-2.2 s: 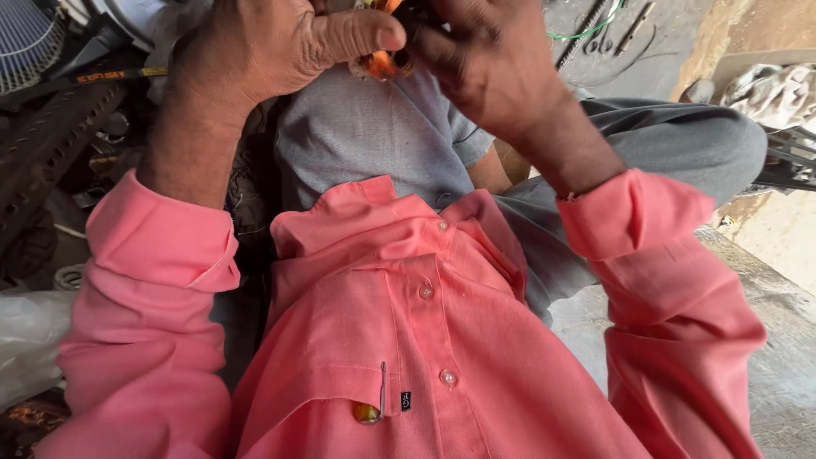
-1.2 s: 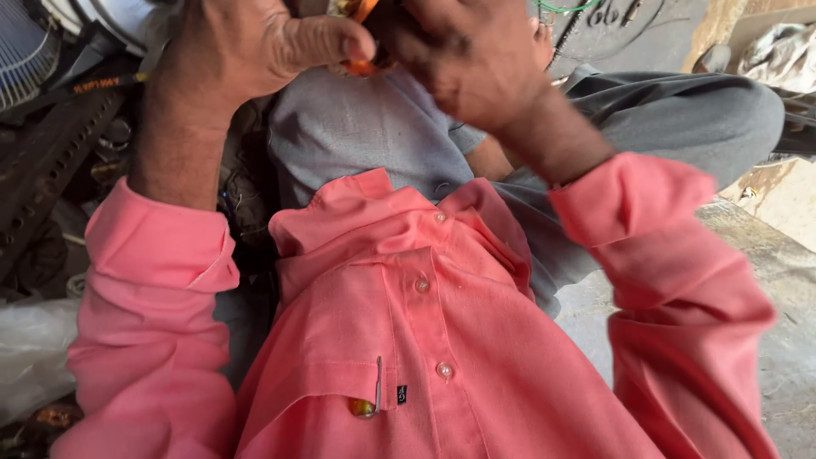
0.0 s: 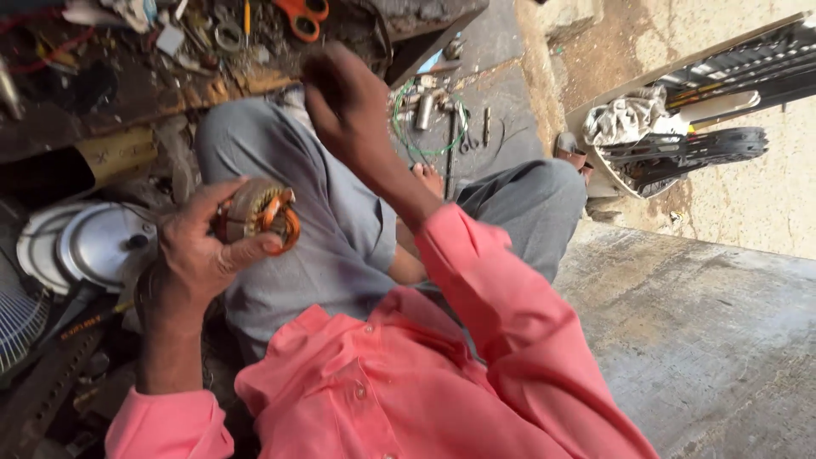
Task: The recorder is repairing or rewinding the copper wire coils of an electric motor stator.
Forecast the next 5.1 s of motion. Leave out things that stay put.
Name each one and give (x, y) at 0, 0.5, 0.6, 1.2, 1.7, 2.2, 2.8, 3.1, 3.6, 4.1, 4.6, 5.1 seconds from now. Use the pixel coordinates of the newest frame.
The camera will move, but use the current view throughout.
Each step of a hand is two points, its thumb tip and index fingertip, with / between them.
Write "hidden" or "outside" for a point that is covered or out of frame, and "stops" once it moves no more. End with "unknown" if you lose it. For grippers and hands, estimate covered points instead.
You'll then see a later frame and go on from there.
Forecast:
motor stator with copper coils: (261, 217) (261, 215) (265, 212) (265, 184) (266, 185) (275, 200) (256, 202) (257, 201) (253, 209) (258, 208) (259, 211) (262, 215)
left hand: (279, 243)/(251, 186) (278, 243)/(242, 178) (271, 249)/(243, 172) (289, 238)/(248, 156) (295, 232)/(255, 164) (288, 241)/(256, 174) (246, 238)/(212, 177) (254, 234)/(195, 168) (251, 249)/(215, 180) (264, 252)/(236, 179) (265, 267)/(241, 176) (269, 268)/(235, 173)
right hand: (312, 79)/(313, 67) (318, 40)/(324, 22) (347, 65)/(351, 75) (294, 198)/(300, 200) (294, 196)/(304, 195) (303, 200)/(310, 196) (306, 229)/(297, 205) (289, 241)/(283, 219) (288, 243)/(282, 224) (286, 235)/(288, 217) (290, 235)/(289, 219) (292, 240)/(292, 222)

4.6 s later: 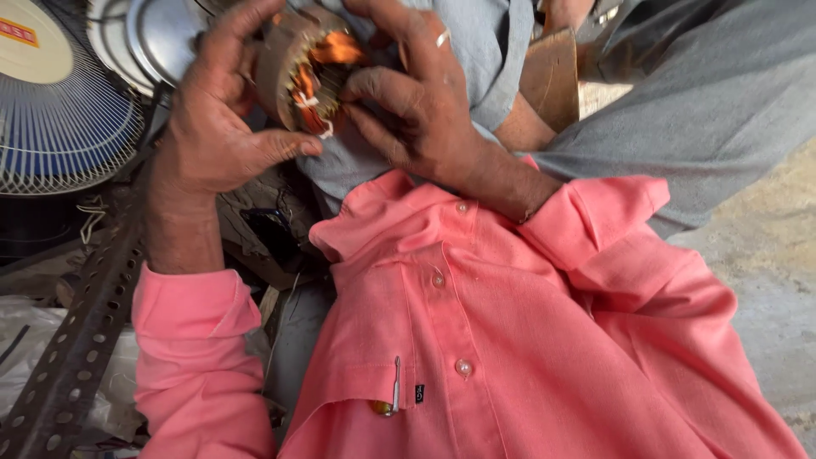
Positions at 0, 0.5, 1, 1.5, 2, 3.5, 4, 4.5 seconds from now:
left hand: (318, 160)/(272, 7) (324, 161)/(261, 1) (323, 166)/(253, 6) (319, 161)/(251, 11) (302, 160)/(258, 17) (315, 149)/(266, 26) (311, 148)/(268, 5) (323, 155)/(281, 11)
right hand: (353, 109)/(349, 87) (356, 118)/(354, 91) (358, 126)/(356, 87) (362, 117)/(355, 97) outside (355, 101)/(353, 71) (342, 89)/(348, 61) (342, 90)/(345, 55)

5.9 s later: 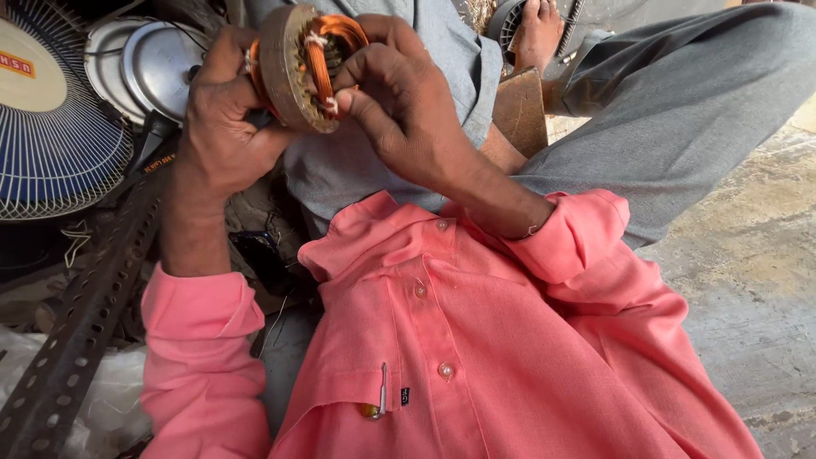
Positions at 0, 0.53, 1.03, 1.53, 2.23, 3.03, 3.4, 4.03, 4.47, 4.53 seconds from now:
motor stator with copper coils: (301, 70) (305, 73) (315, 79) (307, 77) (306, 80) (281, 82) (280, 86) (290, 105) stops
left hand: (317, 121)/(303, 93) (298, 99)/(293, 94) (287, 75)/(300, 72) (306, 89)/(297, 68) (317, 86)/(305, 66) (283, 87)/(274, 62) (302, 124)/(294, 80) (309, 133)/(303, 96) (309, 138)/(304, 93) (306, 132)/(302, 96)
right hand: (343, 102)/(346, 91) (337, 129)/(348, 92) (342, 121)/(332, 90) (341, 123)/(336, 90) (343, 106)/(342, 90) (324, 121)/(332, 84) (328, 128)/(330, 94) (347, 135)/(333, 112) (335, 142)/(329, 111) (336, 143)/(331, 111)

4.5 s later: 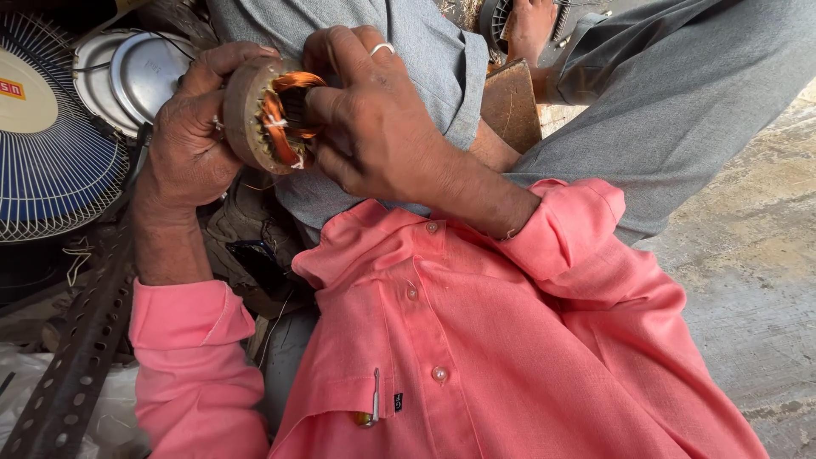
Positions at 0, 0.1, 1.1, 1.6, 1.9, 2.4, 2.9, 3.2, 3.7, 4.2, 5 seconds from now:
motor stator with copper coils: (270, 115) (273, 116) (280, 91) (295, 68) (290, 70) (290, 72) (303, 88) (285, 82) (299, 98) (313, 96) (315, 91)
left hand: (293, 147)/(284, 102) (289, 141)/(282, 105) (267, 97)/(266, 78) (320, 124)/(254, 11) (318, 149)/(254, 7) (328, 145)/(254, 6) (317, 137)/(302, 4) (269, 56)/(257, 24) (325, 130)/(282, 21) (328, 133)/(325, 13) (336, 135)/(323, 8)
right hand: (318, 150)/(310, 119) (320, 151)/(312, 119) (321, 121)/(320, 97) (322, 94)/(323, 73) (312, 46)/(312, 35) (320, 61)/(303, 36) (328, 80)/(327, 57) (313, 93)/(312, 76) (320, 102)/(317, 85) (329, 77)/(328, 53) (324, 64)/(319, 47)

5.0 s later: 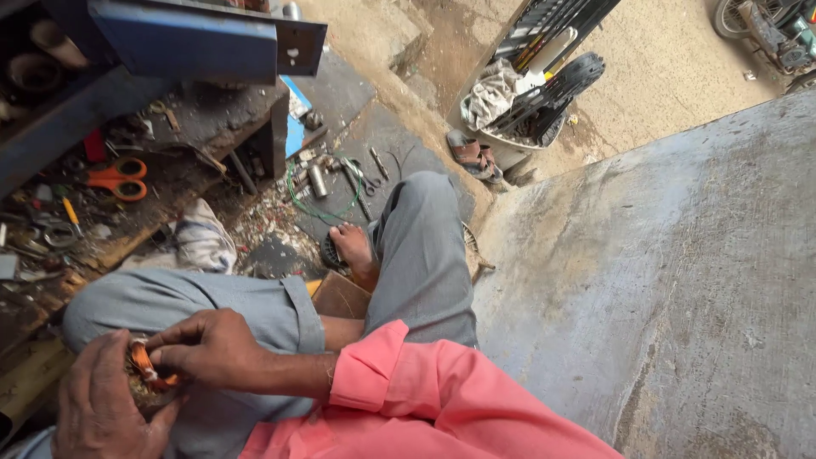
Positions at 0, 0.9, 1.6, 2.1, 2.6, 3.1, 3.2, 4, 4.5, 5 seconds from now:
motor stator with copper coils: (149, 374) (169, 370) (147, 377) (155, 367) (154, 360) (153, 363) (151, 366) (162, 369) (185, 351) (190, 369)
left hand: (179, 392)/(117, 330) (179, 398)/(132, 339) (116, 409)/(92, 384) (111, 396)/(97, 378) (111, 379)/(107, 371) (122, 393)/(107, 391) (127, 396)/(100, 387) (139, 398)/(134, 387) outside outside
right hand: (154, 353)/(151, 345) (169, 356)/(171, 359) (161, 357)/(167, 357) (171, 348)/(169, 349) (174, 331)/(164, 339) (163, 361)/(151, 328) (166, 363)/(153, 329) (170, 330)/(160, 329) (204, 298)/(198, 312) (200, 379)/(181, 355)

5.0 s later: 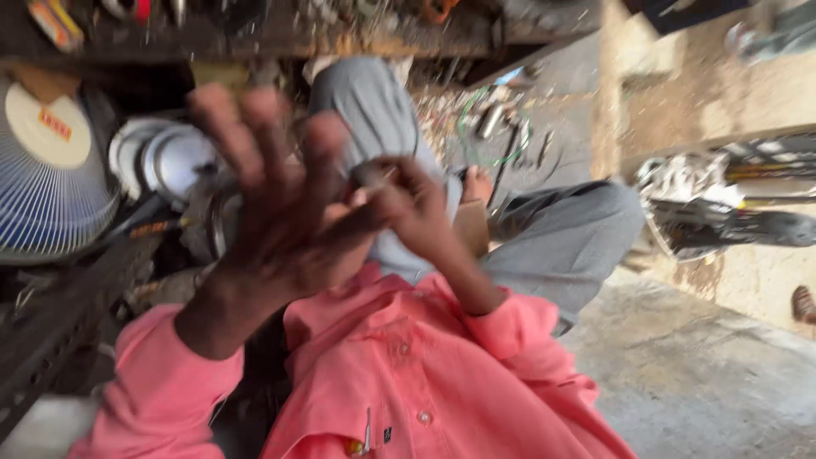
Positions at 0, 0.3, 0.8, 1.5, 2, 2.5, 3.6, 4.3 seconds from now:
motor stator with copper coils: (374, 181) (367, 201) (379, 196) (408, 207) (389, 167) (323, 108) (308, 113) (316, 118)
left hand: (354, 209)/(363, 216) (625, 337)/(744, 408) (692, 421)/outside (273, 191)/(322, 172) (371, 207)/(389, 140) (305, 129)/(271, 72) (294, 116)/(274, 81) (333, 125)/(321, 57)
right hand: (375, 196)/(376, 165) (345, 219)/(363, 181) (357, 209)/(368, 175) (400, 210)/(404, 178) (354, 203)/(366, 132) (375, 175)/(398, 122) (384, 178)/(382, 180) (334, 172)/(351, 129)

